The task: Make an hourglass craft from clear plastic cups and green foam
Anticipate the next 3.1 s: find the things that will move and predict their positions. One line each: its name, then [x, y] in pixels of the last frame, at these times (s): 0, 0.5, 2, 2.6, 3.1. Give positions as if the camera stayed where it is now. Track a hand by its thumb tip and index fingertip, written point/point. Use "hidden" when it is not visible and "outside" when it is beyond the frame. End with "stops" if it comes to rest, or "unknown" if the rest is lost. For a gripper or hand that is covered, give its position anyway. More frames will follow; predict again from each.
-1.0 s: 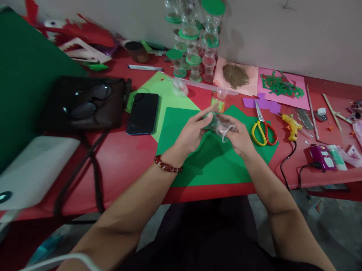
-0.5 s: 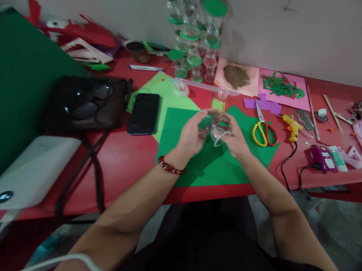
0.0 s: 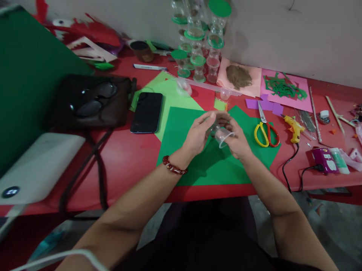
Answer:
clear plastic cup: [223, 136] [223, 134] [229, 129] [232, 130] [229, 132]
left hand: [218, 112]/[226, 118] [214, 109]/[225, 113] [165, 108]/[138, 89] [213, 138]/[219, 111] [216, 137]/[221, 119]
right hand: [211, 131]/[217, 118] [213, 132]/[220, 112] [220, 126]/[219, 119] [222, 125]/[220, 120] [218, 129]/[219, 122]

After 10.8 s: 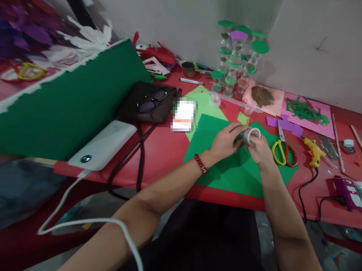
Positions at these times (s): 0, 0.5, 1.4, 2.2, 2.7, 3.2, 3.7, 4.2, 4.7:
clear plastic cup: [252, 136] [252, 138] [249, 137] [249, 137] [248, 137] [251, 136] [248, 138] [240, 128] [237, 127]
clear plastic cup with green foam base: [244, 136] [243, 136] [239, 134] [239, 133] [240, 136] [241, 135] [240, 137] [234, 132] [232, 132]
left hand: [239, 139]/[248, 129] [238, 139]/[247, 128] [236, 138]/[241, 127] [238, 138]/[242, 127] [237, 140]/[245, 126] [237, 140]/[245, 126] [236, 139]/[246, 128] [236, 135]/[240, 125] [239, 136]/[238, 123]
right hand: [243, 135]/[245, 131] [243, 135]/[246, 129] [242, 135]/[244, 128] [243, 133]/[245, 125] [242, 133]/[245, 126] [244, 133]/[245, 126] [241, 134]/[244, 127] [254, 126]/[253, 123] [257, 126]/[255, 131]

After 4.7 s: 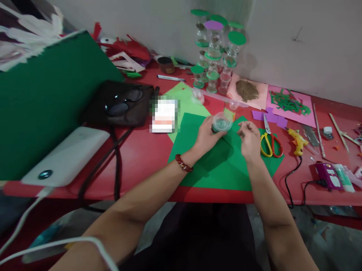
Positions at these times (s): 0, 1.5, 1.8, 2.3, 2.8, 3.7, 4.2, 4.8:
clear plastic cup: [222, 123] [226, 115] [229, 118] [233, 130] [233, 130] [233, 130] [233, 122] [235, 121]
clear plastic cup with green foam base: [218, 129] [228, 127] [224, 129] [225, 129] [223, 129] stops
left hand: [225, 132]/[223, 119] [226, 129]/[227, 122] [227, 133]/[226, 122] [232, 141]/[233, 122] [233, 139]/[231, 121] [234, 141]/[231, 122] [226, 134]/[224, 122] [227, 134]/[225, 124]
right hand: [240, 121]/[240, 126] [237, 122]/[237, 120] [243, 117]/[235, 118] [227, 129]/[230, 122] [229, 127]/[232, 121] [230, 128]/[231, 121] [238, 119]/[235, 117] [234, 122]/[233, 125]

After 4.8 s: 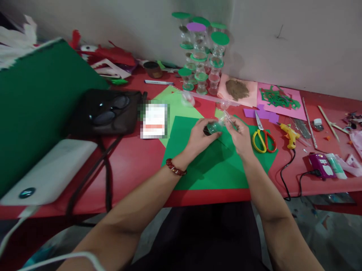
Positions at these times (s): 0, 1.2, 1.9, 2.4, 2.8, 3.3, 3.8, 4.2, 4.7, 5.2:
clear plastic cup: [226, 120] [229, 121] [215, 121] [214, 124] [212, 121] stops
clear plastic cup with green foam base: [213, 129] [213, 133] [216, 138] stops
left hand: [220, 133]/[216, 124] [220, 141]/[216, 129] [217, 126]/[210, 126] [216, 127]/[209, 127] [213, 124]/[207, 125] [216, 127]/[209, 126] [219, 129]/[210, 128] [217, 127]/[210, 127] [218, 128]/[210, 128] [216, 125]/[209, 127]
right hand: [224, 121]/[224, 124] [234, 115]/[227, 122] [223, 123]/[220, 119] [224, 126]/[218, 128] [222, 126]/[219, 123] [221, 125]/[217, 124] [223, 126]/[218, 125] [221, 125]/[219, 124] [223, 126]/[221, 128] [224, 123]/[223, 123]

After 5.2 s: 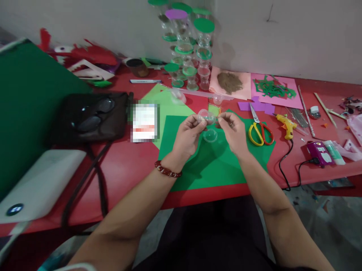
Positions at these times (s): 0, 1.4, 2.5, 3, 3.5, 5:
clear plastic cup: [206, 117] [203, 123] [204, 123] [206, 123] [205, 125] [202, 120]
left hand: [209, 121]/[202, 123] [208, 123]/[202, 127] [212, 124]/[204, 128] [212, 124]/[207, 128] [206, 118]/[203, 127] [203, 115]/[198, 123]
right hand: [217, 118]/[217, 118] [210, 125]/[207, 119] [211, 124]/[209, 118] [214, 122]/[211, 120] [213, 124]/[208, 128] [210, 124]/[210, 124]

